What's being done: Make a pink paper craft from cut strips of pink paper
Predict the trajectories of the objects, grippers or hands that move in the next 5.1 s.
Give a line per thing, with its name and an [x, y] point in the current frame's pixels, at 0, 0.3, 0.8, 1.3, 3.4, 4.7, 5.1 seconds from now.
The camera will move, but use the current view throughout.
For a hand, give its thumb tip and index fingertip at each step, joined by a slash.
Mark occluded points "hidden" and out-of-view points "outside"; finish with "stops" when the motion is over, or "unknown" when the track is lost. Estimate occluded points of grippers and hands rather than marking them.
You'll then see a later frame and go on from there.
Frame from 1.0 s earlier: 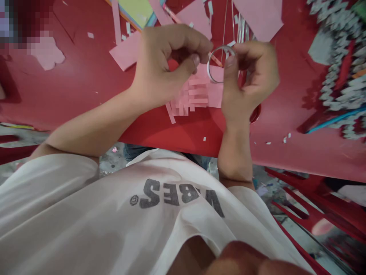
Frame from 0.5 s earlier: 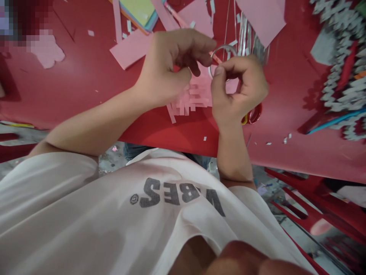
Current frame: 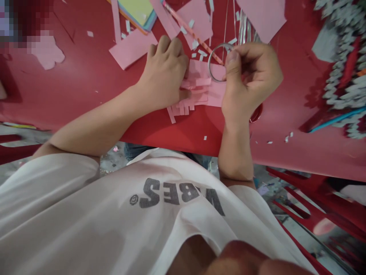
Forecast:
woven pink paper strips: [193, 90] [193, 76] [202, 40] [204, 54] [211, 70] [201, 65] [198, 64]
left hand: [183, 93]/[186, 74] [185, 73]/[187, 66] [198, 38]/[195, 11] [205, 57]/[196, 30] [207, 55]/[205, 58] [185, 61]/[195, 67] [183, 56]/[198, 66]
right hand: [239, 57]/[233, 54] [251, 52]/[252, 34] [212, 66]/[245, 31] [226, 63]/[248, 35] unknown

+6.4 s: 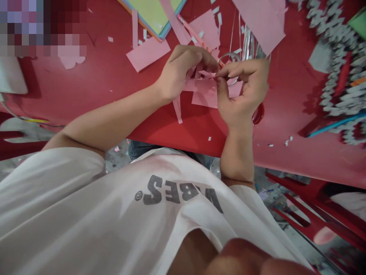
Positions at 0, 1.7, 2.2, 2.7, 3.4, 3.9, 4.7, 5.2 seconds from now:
woven pink paper strips: [206, 76] [212, 74] [209, 75] [214, 71] [216, 70] [231, 61] [219, 69] [214, 70]
right hand: [222, 81]/[229, 77] [229, 78]/[225, 73] [227, 85]/[230, 52] [230, 96]/[270, 35] [220, 80]/[256, 35] [248, 59]/[262, 26] [250, 88]/[271, 43] [244, 91]/[262, 48]

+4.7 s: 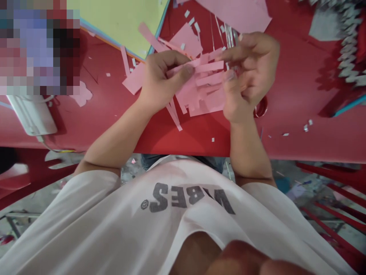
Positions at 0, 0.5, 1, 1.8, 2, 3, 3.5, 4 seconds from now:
woven pink paper strips: [199, 78] [194, 80] [198, 84] [200, 84] [200, 84] [200, 87] [198, 86] [198, 85]
left hand: [194, 66]/[189, 73] [191, 67]/[191, 72] [195, 73]/[190, 77] [199, 81]/[192, 83] [198, 75]/[195, 82] [196, 85]/[193, 83] [202, 88]/[191, 84] [198, 74]/[192, 83]
right hand: [230, 91]/[242, 43] [224, 94]/[233, 51] [209, 82]/[228, 46] [214, 85]/[242, 43] [222, 81]/[243, 41] unknown

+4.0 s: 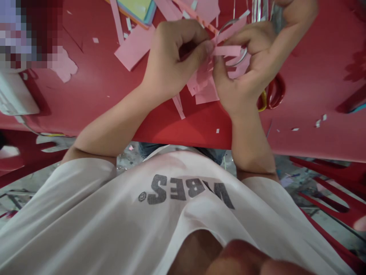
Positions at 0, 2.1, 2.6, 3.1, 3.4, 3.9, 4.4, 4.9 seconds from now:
woven pink paper strips: [210, 61] [212, 60] [211, 60] [209, 61] [208, 64] [209, 65] [209, 66] [208, 68]
left hand: [215, 41]/[204, 57] [215, 63]/[212, 47] [215, 59]/[213, 47] [211, 56]/[212, 40] [204, 57]/[212, 40] [198, 60]/[213, 37] [196, 62]/[212, 43] [197, 62]/[213, 43]

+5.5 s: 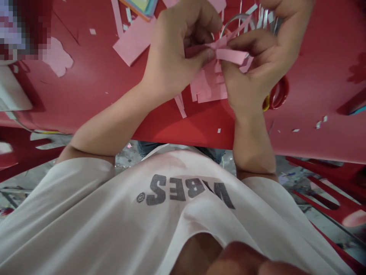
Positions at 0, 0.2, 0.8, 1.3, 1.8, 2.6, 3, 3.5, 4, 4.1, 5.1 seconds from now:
woven pink paper strips: [216, 61] [216, 61] [216, 62] [219, 47] [216, 48] [212, 52] [211, 55] [214, 51] [213, 50] [214, 48] [215, 46]
left hand: [198, 62]/[220, 34] [197, 62]/[219, 33] [201, 55]/[219, 34] [215, 52]/[209, 32] [220, 33]/[214, 25] [208, 36]/[211, 27] [215, 32]/[213, 25] [206, 39]/[214, 21] [205, 45]/[211, 19] [205, 45]/[210, 20] [214, 60]/[222, 28]
right hand: [231, 52]/[262, 5] [238, 52]/[259, 11] [225, 72]/[268, 9] [211, 72]/[242, 24] [216, 63]/[236, 33] [219, 65]/[230, 50] [217, 71]/[235, 53] [218, 70]/[259, 26] [213, 70]/[281, 11] [220, 64]/[301, 3] [242, 67]/[297, 7]

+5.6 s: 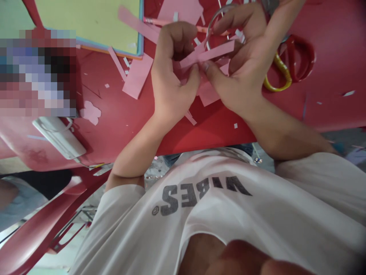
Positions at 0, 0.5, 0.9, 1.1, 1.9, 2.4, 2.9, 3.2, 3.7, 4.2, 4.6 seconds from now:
woven pink paper strips: [201, 60] [202, 60] [202, 60] [203, 56] [206, 53] [207, 53] [208, 54] [207, 55] stops
left hand: [197, 77]/[191, 37] [203, 85]/[197, 37] [204, 82]/[195, 37] [199, 77]/[188, 34] [201, 49]/[201, 51] [203, 53]/[200, 51] [206, 59]/[196, 50] [205, 57]/[197, 54] [198, 58]/[201, 52] [208, 60]/[200, 58] [210, 58]/[205, 53]
right hand: [226, 63]/outside [225, 68]/outside [208, 58]/[236, 4] [219, 60]/outside [228, 48]/outside [231, 47]/outside [230, 50]/outside [222, 52]/outside [229, 51]/outside [226, 56]/outside [233, 50]/outside

